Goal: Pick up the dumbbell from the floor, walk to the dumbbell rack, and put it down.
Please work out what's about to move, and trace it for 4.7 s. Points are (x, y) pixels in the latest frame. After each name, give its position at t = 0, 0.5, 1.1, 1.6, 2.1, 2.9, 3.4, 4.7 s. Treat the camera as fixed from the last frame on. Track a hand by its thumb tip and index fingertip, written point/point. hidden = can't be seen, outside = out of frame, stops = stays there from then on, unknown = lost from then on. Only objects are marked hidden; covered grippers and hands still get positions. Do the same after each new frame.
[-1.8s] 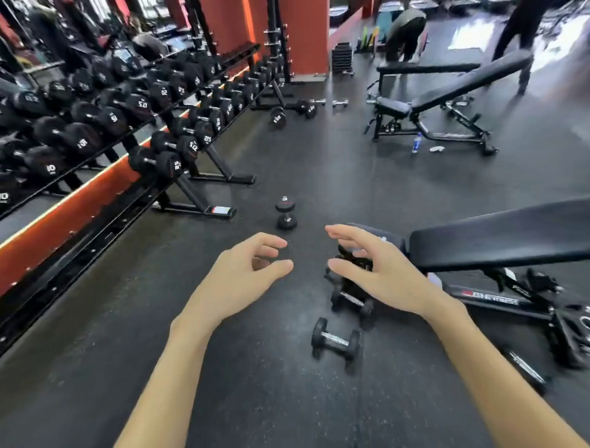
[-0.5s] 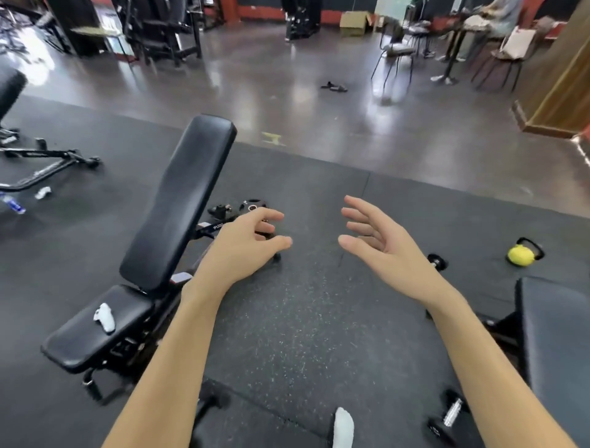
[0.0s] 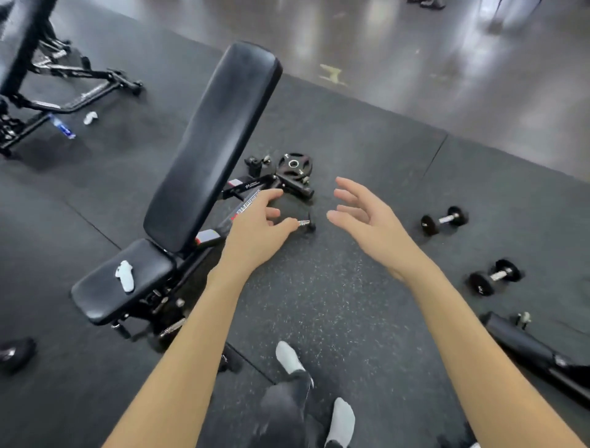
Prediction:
small black dumbbell with chrome handle: (299, 224) (299, 224) (299, 224) (298, 224) (294, 207) (158, 17) outside hidden
left hand: (297, 218)/(284, 189) (298, 165)/(294, 153) (297, 191)/(299, 187) (290, 223)/(280, 222) (284, 209)/(277, 208) (132, 31)/(120, 25) outside unknown
right hand: (330, 212)/(335, 177) (305, 156)/(312, 145) (309, 186)/(312, 182) (304, 221)/(309, 223) (305, 207)/(307, 203) (193, 14)/(193, 8) outside unknown

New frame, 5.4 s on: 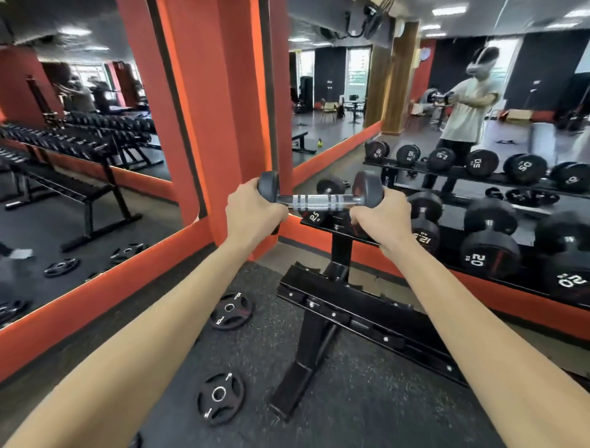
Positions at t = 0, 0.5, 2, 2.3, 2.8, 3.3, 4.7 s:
small black dumbbell with chrome handle: (319, 201) (301, 217) (298, 278) stops
left hand: (281, 214)/(275, 203) (285, 221)/(276, 216) (293, 283)/(287, 290) (280, 273)/(273, 283) (240, 281)/(237, 284) (155, 387)/(146, 392) unknown
right hand: (354, 218)/(361, 212) (322, 220)/(322, 214) (303, 264)/(302, 262) (289, 261)/(285, 256) (244, 272)/(235, 273) (164, 357)/(140, 361) unknown

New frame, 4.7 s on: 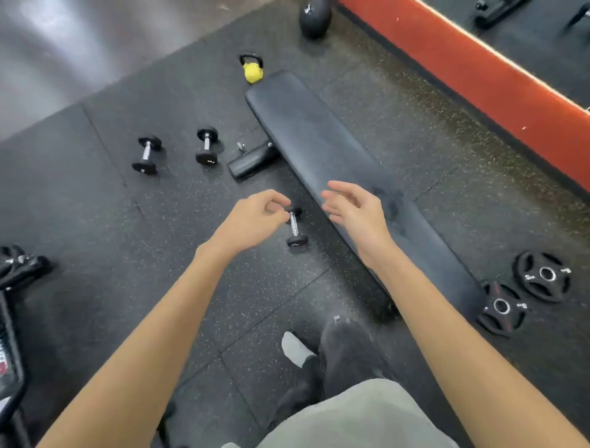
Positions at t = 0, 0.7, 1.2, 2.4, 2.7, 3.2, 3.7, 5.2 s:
small black dumbbell with chrome handle: (294, 226) (294, 226) (294, 226) (293, 231) (296, 241) outside hidden hidden
left hand: (286, 212)/(292, 205) (278, 154)/(287, 156) (282, 194)/(289, 199) (287, 215)/(288, 213) (289, 216)/(292, 212) (368, 386)/(373, 363) unknown
right hand: (329, 200)/(327, 188) (312, 162)/(316, 155) (293, 211)/(299, 209) (293, 244)/(293, 246) (289, 262)/(289, 263) outside unknown

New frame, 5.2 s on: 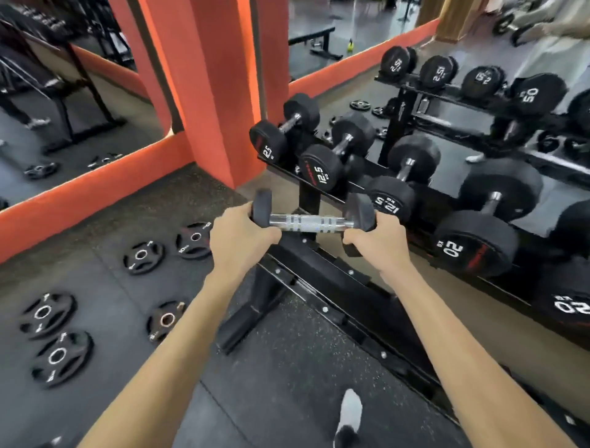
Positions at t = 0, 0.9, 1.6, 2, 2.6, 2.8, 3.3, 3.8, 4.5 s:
small black dumbbell with chrome handle: (313, 224) (288, 236) (288, 250) (286, 239) (295, 245) (295, 245) hidden hidden hidden
left hand: (276, 234)/(266, 229) (279, 245)/(269, 249) (277, 257)/(268, 263) (279, 236)/(272, 241) (214, 321)/(201, 313) outside unknown
right hand: (344, 236)/(349, 230) (299, 223)/(298, 220) (296, 233)/(297, 234) (290, 226)/(290, 223) (230, 286)/(212, 282) (160, 394)/(127, 398) unknown

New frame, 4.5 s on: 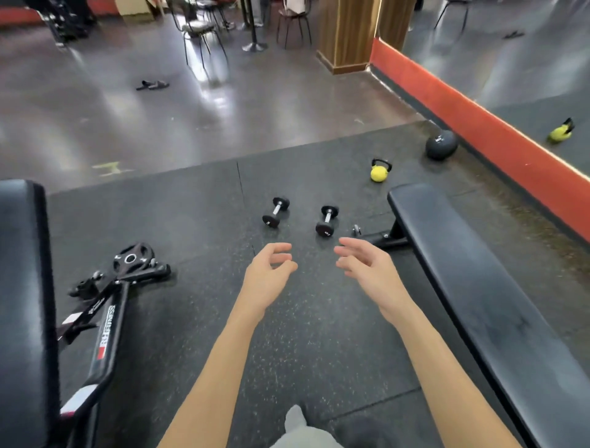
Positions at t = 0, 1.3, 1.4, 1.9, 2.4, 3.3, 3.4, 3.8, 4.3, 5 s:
black 5 kg dumbbell with chrome handle: (276, 212) (276, 212) (276, 212) (276, 212) (277, 212) (231, 150) (219, 133) (151, 66) (56, 60) (85, 402)
left hand: (294, 263)/(294, 246) (262, 122)/(257, 122) (260, 126)/(255, 128) (262, 182)/(255, 187) (274, 215)/(266, 223) (229, 151)/(220, 155) (218, 134)/(209, 138) (159, 69)/(144, 65) (83, 62)/(63, 57) (155, 340)/(184, 392)
right hand: (343, 262)/(338, 241) (275, 110)/(272, 110) (271, 115)/(269, 115) (269, 172)/(269, 172) (280, 202)/(279, 201) (239, 138)/(236, 136) (228, 120)/(226, 118) (166, 58)/(159, 54) (63, 60)/(58, 48) (21, 376)/outside

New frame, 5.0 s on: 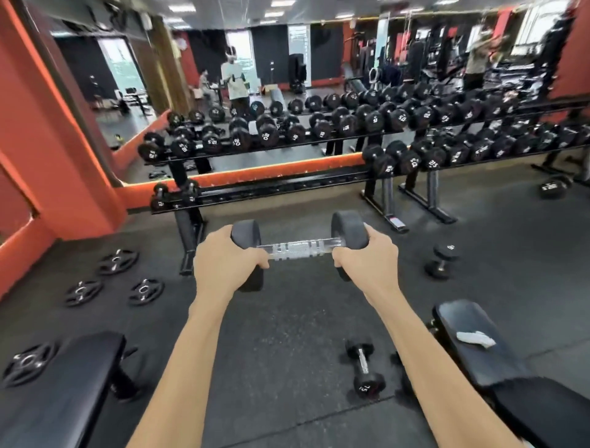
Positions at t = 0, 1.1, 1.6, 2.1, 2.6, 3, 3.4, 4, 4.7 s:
black 5 kg dumbbell with chrome handle: (299, 249) (228, 160) (222, 146) (213, 146) (210, 153) (210, 163) (213, 173) (210, 164) (211, 145)
left hand: (269, 261)/(253, 248) (219, 169)/(211, 167) (216, 157)/(211, 156) (211, 158)/(205, 161) (211, 167)/(207, 171) (215, 176)/(211, 182) (218, 183)/(216, 193) (212, 178)/(211, 184) (197, 177)/(193, 175)
right hand: (338, 258)/(348, 251) (243, 165)/(245, 160) (234, 154)/(235, 152) (224, 154)/(222, 153) (218, 159)/(216, 160) (216, 169)/(213, 170) (219, 178)/(215, 180) (210, 172)/(206, 175) (191, 166)/(185, 168)

